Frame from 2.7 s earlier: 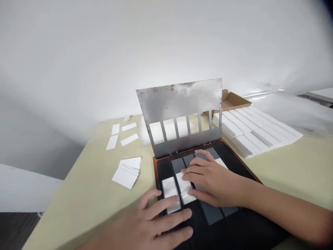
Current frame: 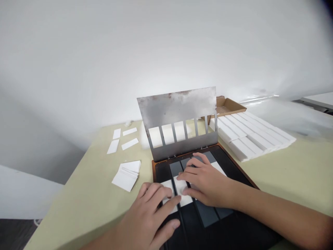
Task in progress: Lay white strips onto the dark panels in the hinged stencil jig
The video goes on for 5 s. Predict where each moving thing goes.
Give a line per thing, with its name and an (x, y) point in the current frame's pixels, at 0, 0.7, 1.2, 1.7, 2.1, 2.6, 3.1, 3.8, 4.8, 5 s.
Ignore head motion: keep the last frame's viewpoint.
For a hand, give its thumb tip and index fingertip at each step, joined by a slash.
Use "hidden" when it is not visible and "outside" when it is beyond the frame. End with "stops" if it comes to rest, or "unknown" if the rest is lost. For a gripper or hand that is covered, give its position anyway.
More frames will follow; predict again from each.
left hand: (173, 221)/(182, 201) (177, 233)/(186, 213) (183, 249)/(187, 221) (182, 247)/(188, 221) (183, 248)/(188, 219) (185, 249)/(188, 218) (179, 230)/(185, 206) (185, 240)/(191, 210) outside/(197, 218) outside/(197, 226)
right hand: (183, 192)/(178, 182) (186, 188)/(178, 181) (187, 206)/(177, 183) (188, 205)/(180, 185) (187, 204)/(180, 186) (187, 202)/(180, 187) (185, 214)/(176, 181) (188, 188)/(177, 180) stops

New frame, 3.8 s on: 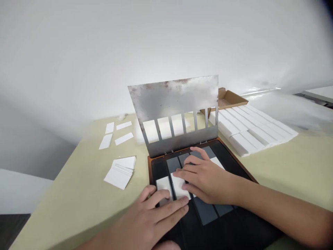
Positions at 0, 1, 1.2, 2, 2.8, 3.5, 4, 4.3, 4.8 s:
left hand: (182, 242)/(189, 209) outside/(195, 217) outside/(195, 225) outside/(187, 238) (175, 225)/(183, 192) (173, 242)/(183, 213) (169, 222)/(179, 192) outside/(192, 215) outside/(189, 205)
right hand: (186, 185)/(174, 177) (189, 183)/(175, 177) (188, 183)/(175, 178) (184, 208)/(174, 179) (182, 207)/(172, 169) (190, 180)/(172, 172) (195, 179)/(173, 172) (192, 180)/(175, 174) (191, 180)/(174, 175)

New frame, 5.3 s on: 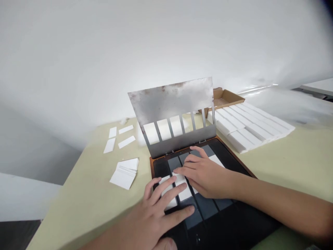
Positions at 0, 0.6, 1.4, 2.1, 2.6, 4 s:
left hand: outside/(192, 209) (181, 238)/(186, 192) (180, 243)/(187, 208) (169, 207)/(183, 192) (176, 222)/(187, 201) (174, 220)/(186, 202)
right hand: (190, 179)/(175, 173) (194, 200)/(175, 176) (188, 184)/(174, 173) (182, 201)/(174, 173) (183, 193)/(175, 176) (182, 196)/(174, 176)

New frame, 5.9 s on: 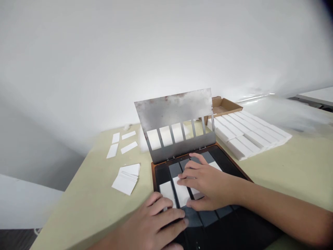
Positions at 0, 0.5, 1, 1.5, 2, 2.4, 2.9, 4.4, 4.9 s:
left hand: (185, 247)/(189, 226) (184, 245)/(188, 221) (176, 224)/(184, 205) (177, 234)/(185, 213) (181, 249)/(190, 207) outside/(189, 200) (180, 237)/(182, 198) (184, 248)/(186, 200) (182, 236)/(184, 198)
right hand: (188, 206)/(179, 187) (186, 205)/(179, 187) (185, 214)/(175, 181) (186, 197)/(175, 182) (186, 193)/(175, 182) (190, 188)/(177, 183) (184, 194)/(176, 182) (182, 186)/(177, 171) (183, 184)/(176, 182)

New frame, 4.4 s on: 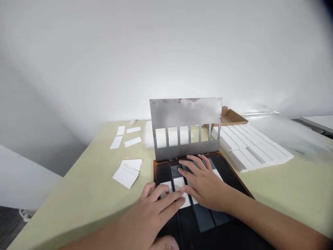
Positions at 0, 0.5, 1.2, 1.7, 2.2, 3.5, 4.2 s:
white strip with clear film wrap: (182, 192) (182, 193) (182, 192) (182, 192) (182, 192) (186, 184) (186, 184)
left hand: (179, 249)/(186, 201) (178, 237)/(184, 199) (175, 227)/(183, 200) (175, 226)/(183, 199) (175, 227)/(183, 200) (185, 221)/(187, 198) (185, 228)/(194, 191)
right hand: (183, 187)/(179, 172) (184, 186)/(177, 182) (185, 187)/(182, 188) (186, 188)/(183, 189) (185, 189)/(182, 190) (202, 185)/(195, 181) (201, 204)/(193, 181)

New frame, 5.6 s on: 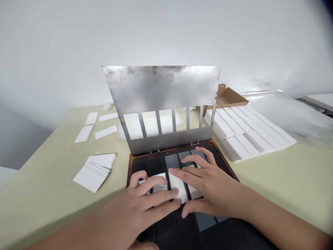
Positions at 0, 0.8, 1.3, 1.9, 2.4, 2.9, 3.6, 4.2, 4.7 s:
left hand: outside/(180, 203) outside/(185, 217) outside/(185, 207) outside/(180, 203) (159, 240)/(183, 202) (156, 228)/(186, 204) (153, 236)/(184, 205) (163, 249)/(183, 202) (163, 248)/(182, 202)
right hand: (181, 220)/(171, 172) (181, 196)/(171, 174) (185, 185)/(171, 175) (178, 200)/(170, 175) (181, 186)/(169, 176) (178, 185)/(172, 165) (179, 177)/(173, 175) (184, 182)/(178, 182) (184, 183)/(178, 183)

